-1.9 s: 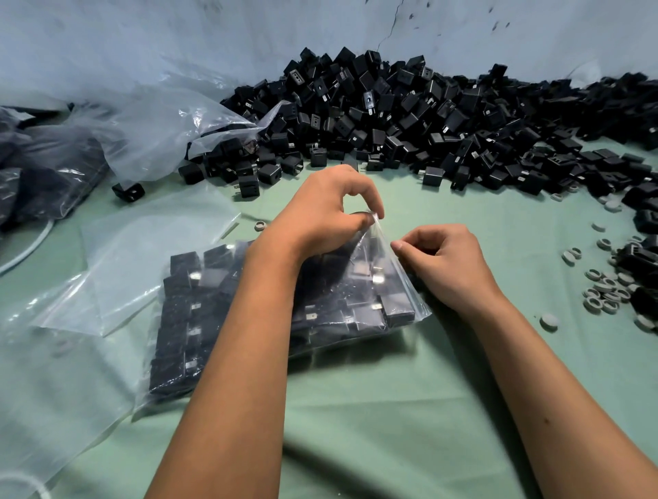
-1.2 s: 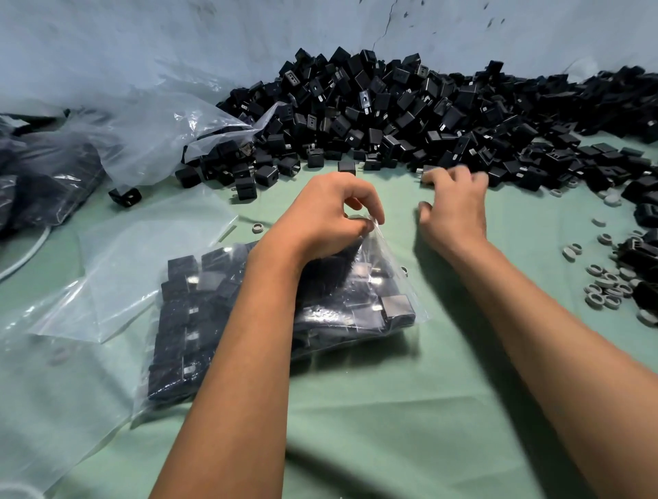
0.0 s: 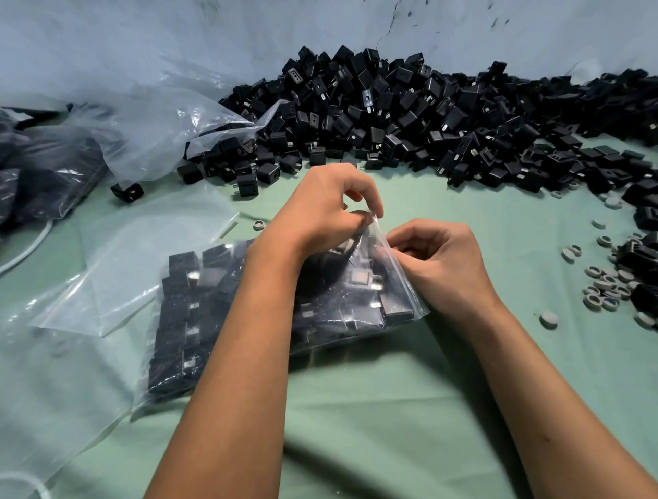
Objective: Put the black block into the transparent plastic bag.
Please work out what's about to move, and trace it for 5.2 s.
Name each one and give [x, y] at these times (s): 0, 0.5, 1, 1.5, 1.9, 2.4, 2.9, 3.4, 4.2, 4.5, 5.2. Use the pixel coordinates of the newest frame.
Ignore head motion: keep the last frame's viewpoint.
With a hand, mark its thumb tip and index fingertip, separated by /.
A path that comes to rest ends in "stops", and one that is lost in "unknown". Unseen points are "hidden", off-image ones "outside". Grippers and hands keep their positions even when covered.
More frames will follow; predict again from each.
transparent zip bag filled with black blocks: [293, 309] [294, 308] [294, 306] [293, 307] [293, 306] [291, 306] [286, 308] [285, 309] [286, 308] [293, 304] [289, 329]
black charger block: [456, 178] [456, 178] [454, 174] [404, 208] [386, 223] hidden hidden hidden hidden hidden hidden
left hand: [364, 220]/[381, 215] [368, 223]/[383, 217] [365, 224]/[384, 219] [368, 222]/[384, 214] [367, 222]/[382, 214] [368, 217]/[376, 202] [333, 216]/[338, 215] [342, 228]/[343, 222] [349, 220]/[347, 217] [363, 228]/[398, 232] [378, 239]/[375, 251]
right hand: [374, 250]/[382, 245] [385, 238]/[381, 237] [434, 192]/[436, 178] [409, 232]/[402, 192] [384, 244]/[384, 235] [379, 248]/[377, 228] [389, 228]/[384, 215] [371, 238]/[384, 217] [386, 234]/[398, 219] [381, 230]/[399, 273] [396, 264]/[412, 282]

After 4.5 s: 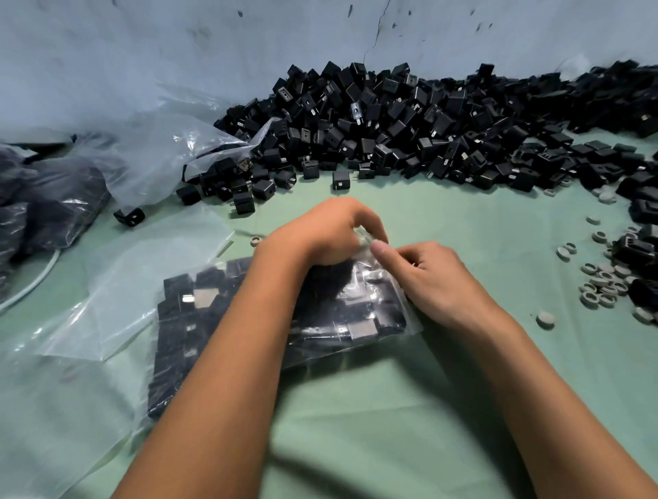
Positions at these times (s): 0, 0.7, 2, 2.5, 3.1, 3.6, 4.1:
transparent zip bag filled with black blocks: [291, 319] [289, 344] [345, 389] [334, 387] [333, 394] [339, 397] [359, 390]
left hand: [355, 241]/[390, 243] [371, 250]/[369, 262] [369, 274]/[355, 277] [348, 256]/[337, 263] [336, 273]/[323, 270] [342, 269]/[333, 275] [344, 257]/[332, 270]
right hand: [371, 243]/[394, 282] [390, 274]/[407, 291] [371, 251]/[389, 285] [359, 238]/[365, 262] [343, 257]/[348, 277] [345, 257]/[348, 281] [360, 245]/[363, 265]

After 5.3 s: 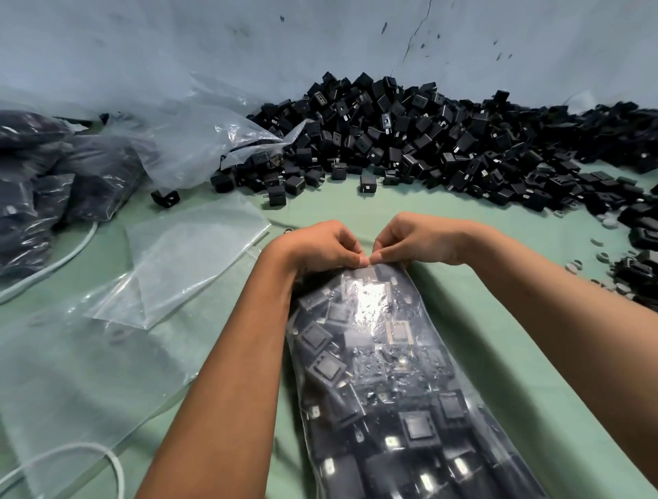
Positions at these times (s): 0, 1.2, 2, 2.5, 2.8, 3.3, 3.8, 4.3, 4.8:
left hand: [368, 263]/[362, 270] [343, 265]/[341, 271] [308, 263]/[298, 273] [306, 264]/[302, 271] [315, 270]/[311, 274] [301, 268]/[295, 273] [307, 268]/[301, 267] [309, 266]/[304, 268] [322, 272]/[316, 273]
right hand: [368, 262]/[384, 271] [369, 261]/[378, 272] [364, 256]/[377, 269] [317, 260]/[328, 272] [323, 267]/[327, 271] [334, 263]/[338, 269] [308, 262]/[318, 270] [320, 264]/[329, 269] [330, 264]/[341, 270]

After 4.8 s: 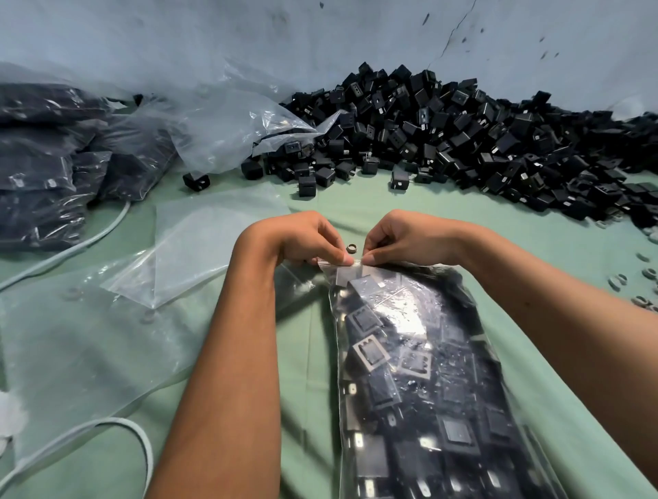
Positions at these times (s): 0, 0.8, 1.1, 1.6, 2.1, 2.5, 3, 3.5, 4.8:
transparent zip bag filled with black blocks: [427, 389] [423, 388] [419, 389] [417, 388] stops
left hand: [352, 266]/[346, 267] [386, 260]/[377, 266] [382, 261]/[367, 269] [368, 266]/[367, 270] [399, 264]/[387, 272] [416, 260]/[408, 268] [428, 260]/[422, 261] [426, 257]/[420, 262] [389, 261]/[378, 272]
right hand: [360, 259]/[371, 266] [382, 260]/[402, 271] [394, 260]/[405, 273] [395, 261]/[405, 272] [404, 261]/[412, 271] [430, 253]/[432, 267] [430, 246]/[433, 261] stops

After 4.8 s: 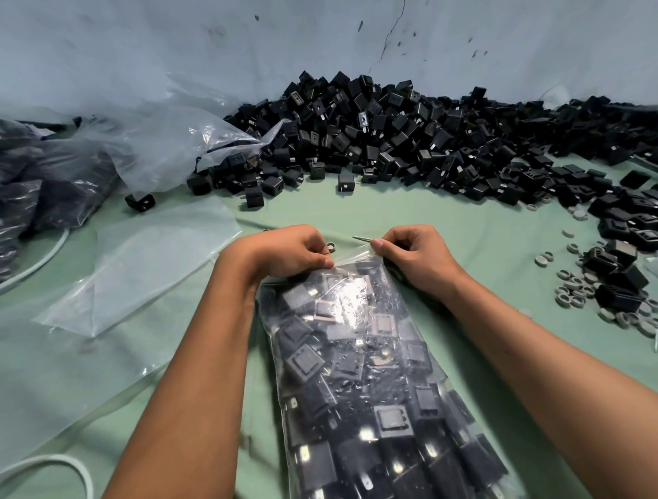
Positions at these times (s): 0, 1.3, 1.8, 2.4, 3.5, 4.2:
transparent zip bag filled with black blocks: [365, 383] [371, 373] [373, 377] stops
left hand: [334, 262]/[324, 274] [321, 249]/[316, 262] [329, 257]/[315, 268] [315, 262]/[306, 269] [313, 262]/[309, 268] [311, 262]/[307, 261]
right hand: [373, 241]/[377, 256] [336, 253]/[347, 264] [329, 254]/[338, 261] [329, 259]/[334, 264] [317, 258]/[323, 264] [324, 251]/[332, 259]

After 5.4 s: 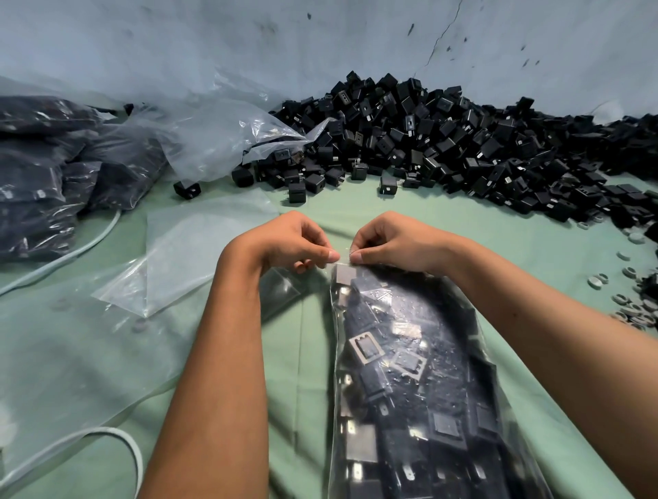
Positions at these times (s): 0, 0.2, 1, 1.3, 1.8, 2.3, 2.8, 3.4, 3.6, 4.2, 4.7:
transparent zip bag filled with black blocks: [418, 388] [419, 388] [420, 389] [420, 389] [420, 388] [418, 388] [416, 389] [408, 387] stops
left hand: [335, 261]/[328, 262] [327, 262]/[323, 264] [328, 263]/[328, 264] [326, 264]/[328, 263] [338, 263]/[333, 263] [346, 264]/[340, 265] [361, 264]/[355, 270] [377, 268]/[372, 271] [382, 267]/[373, 273] [397, 263]/[382, 271] [375, 267]/[367, 274]
right hand: [350, 257]/[357, 264] [343, 258]/[351, 265] [334, 257]/[340, 264] [345, 258]/[353, 264] [361, 258]/[372, 267] [375, 261]/[385, 271] [388, 263]/[398, 274] [401, 264]/[408, 273] [401, 263]/[411, 272] [400, 262]/[407, 272] [399, 261]/[406, 270]

